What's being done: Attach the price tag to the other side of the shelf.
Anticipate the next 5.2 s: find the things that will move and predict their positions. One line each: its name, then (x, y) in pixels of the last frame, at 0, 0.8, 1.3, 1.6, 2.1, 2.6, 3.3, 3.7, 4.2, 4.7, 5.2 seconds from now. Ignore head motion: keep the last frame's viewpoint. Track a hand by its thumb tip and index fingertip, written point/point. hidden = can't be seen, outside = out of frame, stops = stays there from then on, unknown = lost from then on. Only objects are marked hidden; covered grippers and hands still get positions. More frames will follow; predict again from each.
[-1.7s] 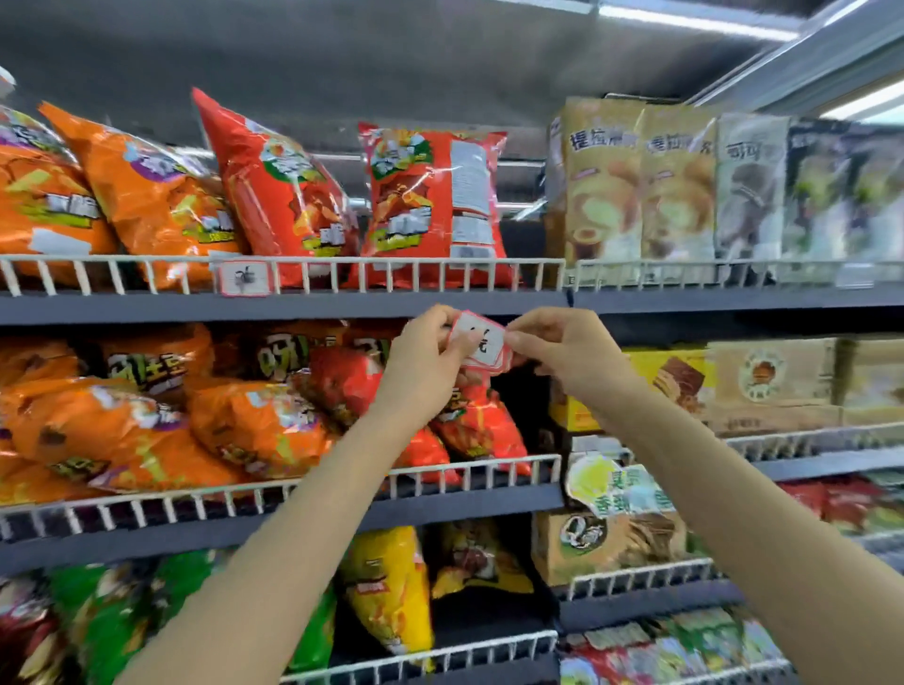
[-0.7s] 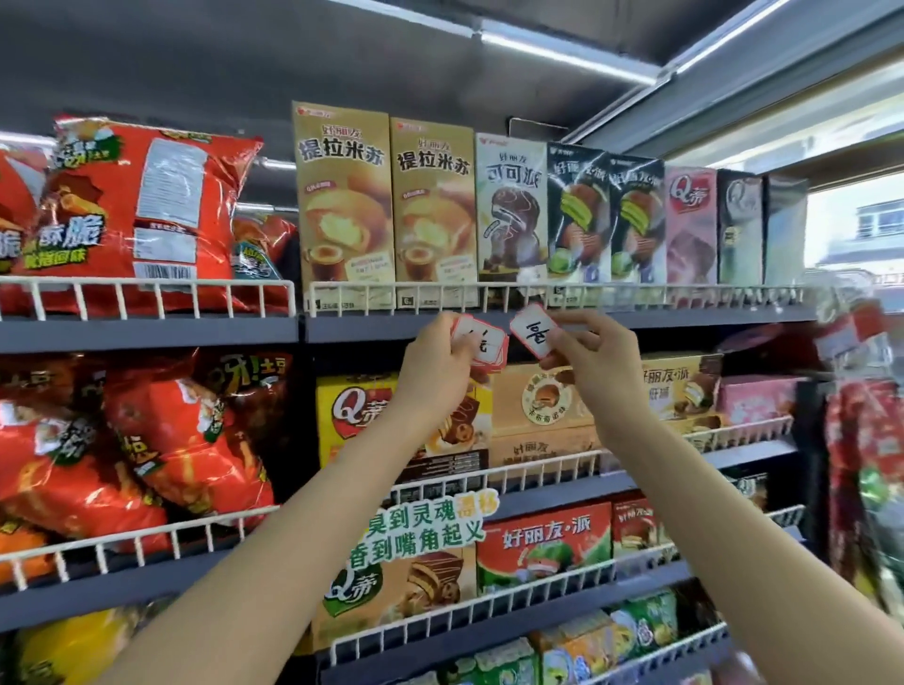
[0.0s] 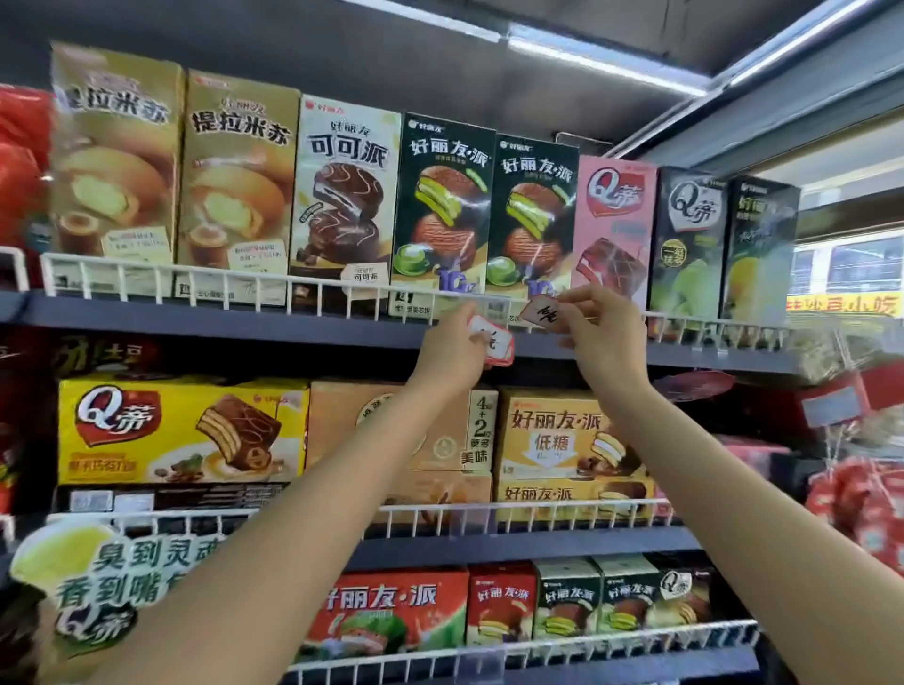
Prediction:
stack of red-bordered price tags: (490, 340) (473, 313) (477, 323) (472, 334) (457, 347) (456, 360) (459, 337) (453, 313) (471, 317) (487, 406) (452, 488)
10 yuan price tag: (545, 314) (531, 297) (520, 288) (505, 288) (504, 279) (486, 315) stops
left hand: (483, 327)/(496, 310) (463, 310)/(474, 308) (468, 315)/(480, 305) (467, 324)/(482, 309) (453, 347)/(469, 304) (454, 360)/(472, 303) (456, 332)/(462, 305) (448, 299)/(447, 287) (468, 303)/(469, 299) (484, 395)/(482, 394) (447, 477)/(446, 485)
right hand: (566, 305)/(555, 304) (549, 289)/(540, 285) (542, 285)/(529, 276) (524, 280)/(514, 274) (521, 265)/(510, 260) (505, 293)/(492, 287) (503, 306)/(494, 289) (500, 310)/(490, 287) (509, 303)/(494, 290) (514, 405)/(514, 409) (495, 484)/(506, 501)

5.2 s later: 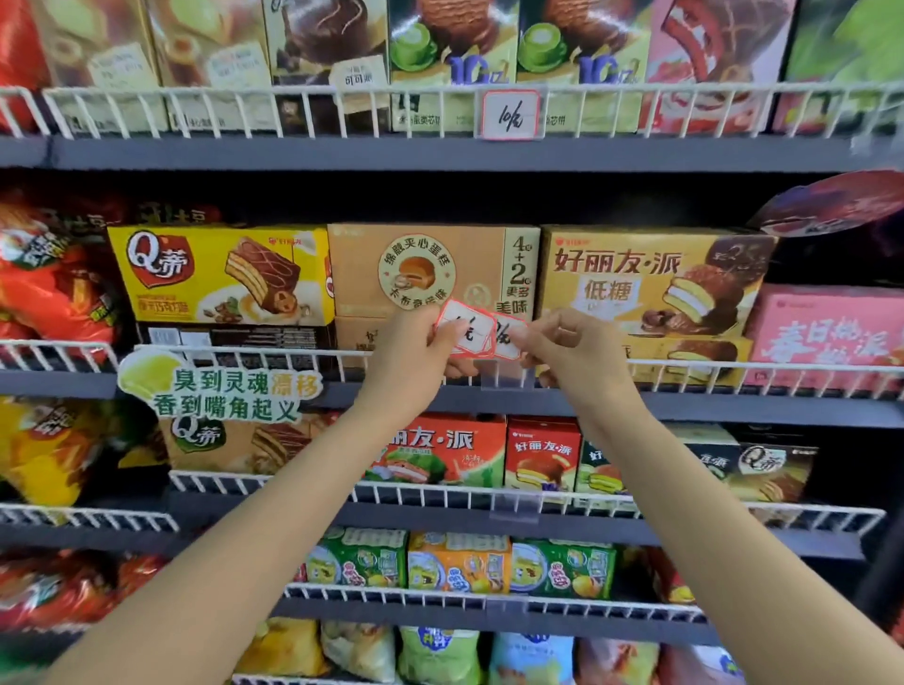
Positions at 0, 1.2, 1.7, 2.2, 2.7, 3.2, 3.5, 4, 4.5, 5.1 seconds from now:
stack of red-bordered price tags: (468, 331) (481, 403) (472, 405) (474, 405) (473, 388) (456, 373) (405, 380) (77, 384) outside outside
9 yuan price tag: (508, 336) (511, 353) (507, 376) (506, 378) (509, 377) (501, 377) (443, 379) (304, 383) hidden hidden
left hand: (460, 318)/(464, 328) (477, 396)/(488, 381) (473, 399)/(482, 371) (475, 395)/(483, 369) (473, 379)/(486, 377) (451, 363)/(458, 361) (401, 370)/(407, 371) (60, 371)/(76, 381) outside outside
right hand: (513, 326)/(524, 343) (532, 341)/(519, 334) (536, 370)/(521, 353) (559, 396)/(526, 358) (555, 387)/(515, 345) (517, 381)/(505, 348) (424, 371)/(420, 390) (74, 378)/(81, 391) outside outside

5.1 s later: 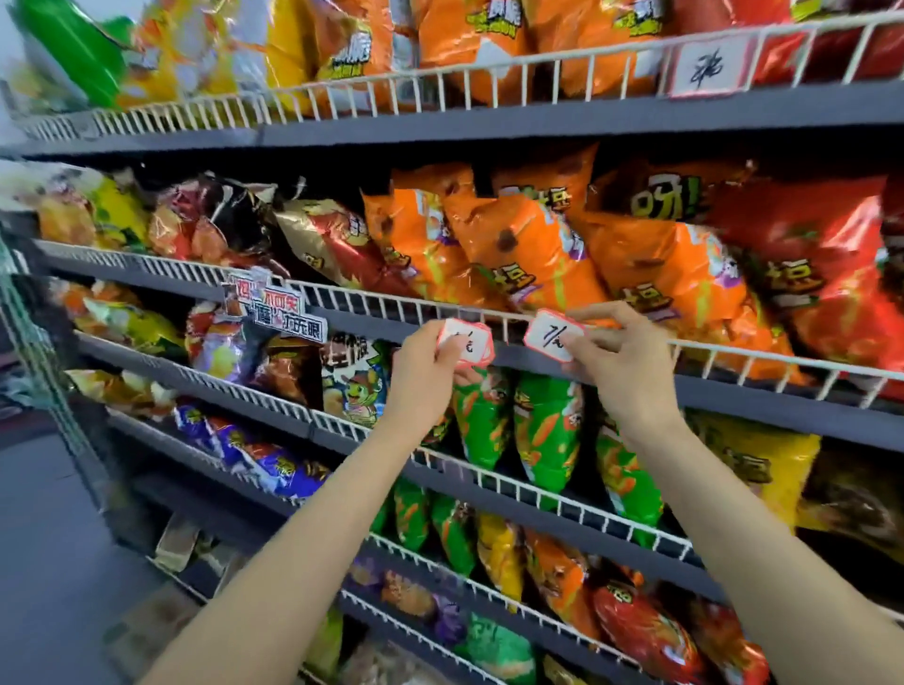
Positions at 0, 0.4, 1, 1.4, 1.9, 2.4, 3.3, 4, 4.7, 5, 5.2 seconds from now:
stack of red-bordered price tags: (466, 342) (447, 342) (436, 352) (415, 353) (413, 354) (414, 354) (410, 322) (196, 304) (78, 267) (99, 274) (115, 272)
7 yuan price tag: (554, 335) (467, 317) (445, 299) (445, 298) (443, 320) (446, 321) (440, 320) (329, 308) hidden hidden hidden
6 yuan price tag: hidden hidden hidden hidden hidden hidden hidden hidden (83, 260) (112, 257) (120, 254)
left hand: (457, 336)/(464, 336) (437, 328)/(437, 302) (433, 345)/(436, 318) (413, 342)/(433, 316) (412, 341)/(433, 315) (413, 341)/(434, 314) (402, 314)/(413, 314) (191, 295)/(201, 293) (69, 259)/(80, 268) (91, 268)/(102, 272) (106, 267)/(121, 264)
right hand: (563, 335)/(566, 324) (492, 319)/(489, 311) (473, 296)/(472, 292) (479, 300)/(465, 286) (491, 346)/(470, 319) (498, 340)/(477, 319) (469, 351)/(468, 303) (209, 303)/(208, 302) (95, 254)/(90, 258) (120, 255)/(119, 245) (121, 259)/(123, 229)

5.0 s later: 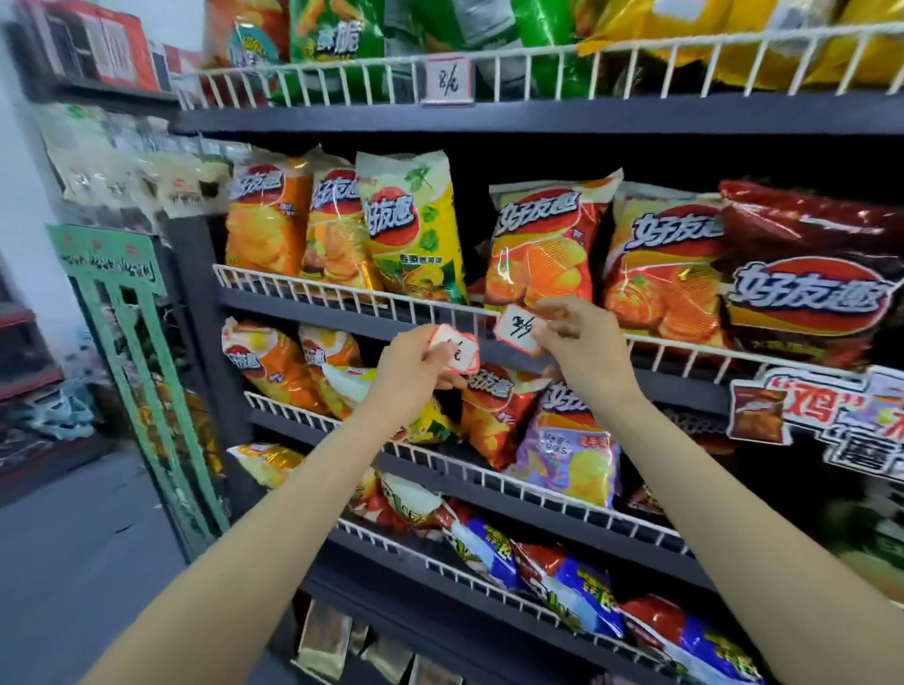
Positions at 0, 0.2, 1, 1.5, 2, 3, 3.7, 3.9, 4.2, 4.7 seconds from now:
stack of red-bordered price tags: (455, 350) (447, 338) (434, 353) (423, 359) (423, 355) (417, 333) (405, 437) (409, 457) (420, 477) (435, 483)
6 yuan price tag: (521, 329) (516, 320) (482, 300) (472, 323) stops
6 yuan price tag: hidden hidden hidden hidden hidden hidden hidden (420, 464) (461, 465) (463, 461)
left hand: (447, 340)/(454, 344) (439, 332)/(447, 322) (429, 346)/(437, 312) (421, 350)/(434, 317) (422, 346)/(436, 314) (409, 324)/(416, 325) (399, 427)/(406, 434) (404, 450)/(411, 465) (417, 472)/(422, 477) (429, 476)/(438, 479)
right hand: (540, 325)/(532, 307) (514, 327)/(512, 273) (481, 286)/(475, 285) (479, 318)/(471, 307) (485, 338)/(472, 318) (463, 351)/(462, 317) (408, 438)/(408, 434) (420, 456)/(422, 459) (472, 465)/(469, 468) (477, 461)/(474, 456)

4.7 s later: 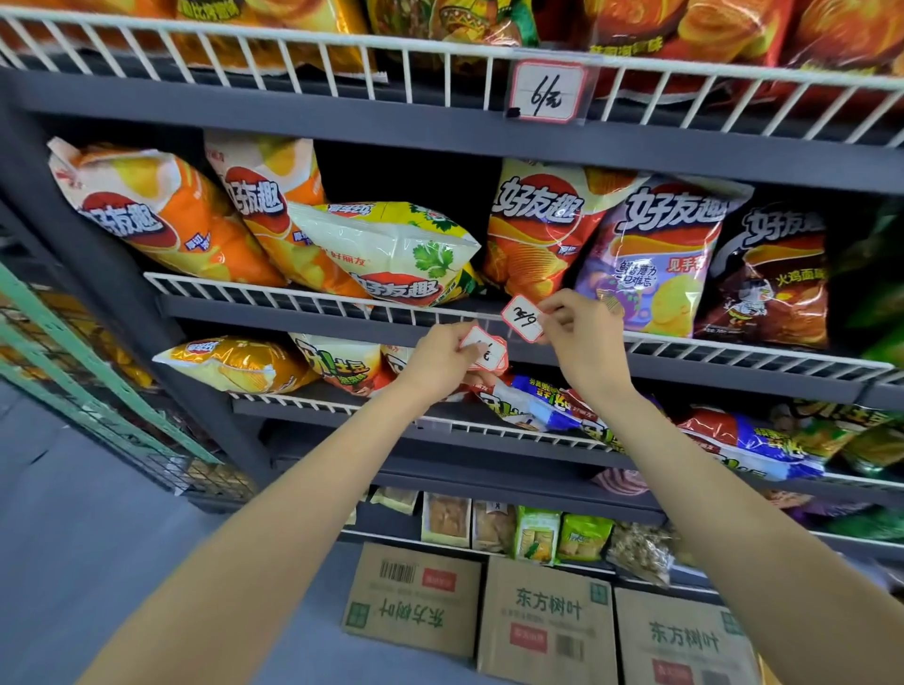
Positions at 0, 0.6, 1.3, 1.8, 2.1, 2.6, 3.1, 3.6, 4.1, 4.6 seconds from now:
stack of red-bordered price tags: (484, 350) (461, 363) (460, 361) (461, 361) (460, 363) (460, 359) (460, 360) (460, 359) (462, 354) (455, 341)
6 yuan price tag: (525, 318) (523, 312) (493, 320) (493, 328) stops
left hand: (477, 343)/(485, 344) (453, 351)/(476, 330) (451, 351)/(475, 330) (455, 351)/(476, 329) (455, 351)/(476, 329) (456, 343)/(478, 323) (456, 348)/(477, 326) (453, 345)/(476, 327) (458, 344)/(477, 316) (450, 332)/(453, 330)
right hand: (548, 314)/(538, 309) (531, 306)/(533, 295) (508, 315)/(504, 315) (522, 334)/(510, 319) (533, 358)/(516, 338) (527, 353)/(520, 337) (554, 358)/(517, 328) (547, 377)/(528, 357) (547, 392)/(524, 340) (541, 371)/(517, 323)

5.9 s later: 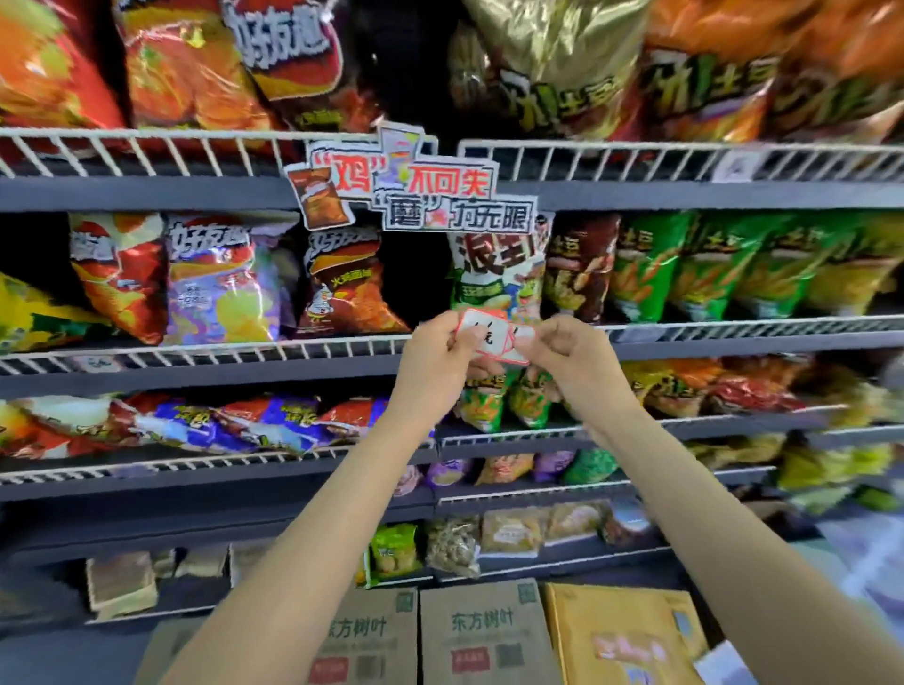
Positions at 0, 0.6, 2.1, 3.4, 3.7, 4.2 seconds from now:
stack of red-bordered price tags: (486, 335) (636, 340) (637, 369) (637, 348) (649, 346) (772, 329)
7 yuan price tag: (520, 343) (696, 323) (643, 333) (647, 335) stops
left hand: (478, 326)/(494, 330) (633, 335)/(639, 336) (640, 358)/(628, 334) (633, 342)/(631, 349) (647, 338)/(642, 345) (773, 324)/(768, 338)
right hand: (516, 336)/(528, 344) (706, 324)/(706, 326) (688, 357)/(668, 341) (672, 346)/(653, 329) (672, 349)/(653, 324) (790, 331)/(789, 328)

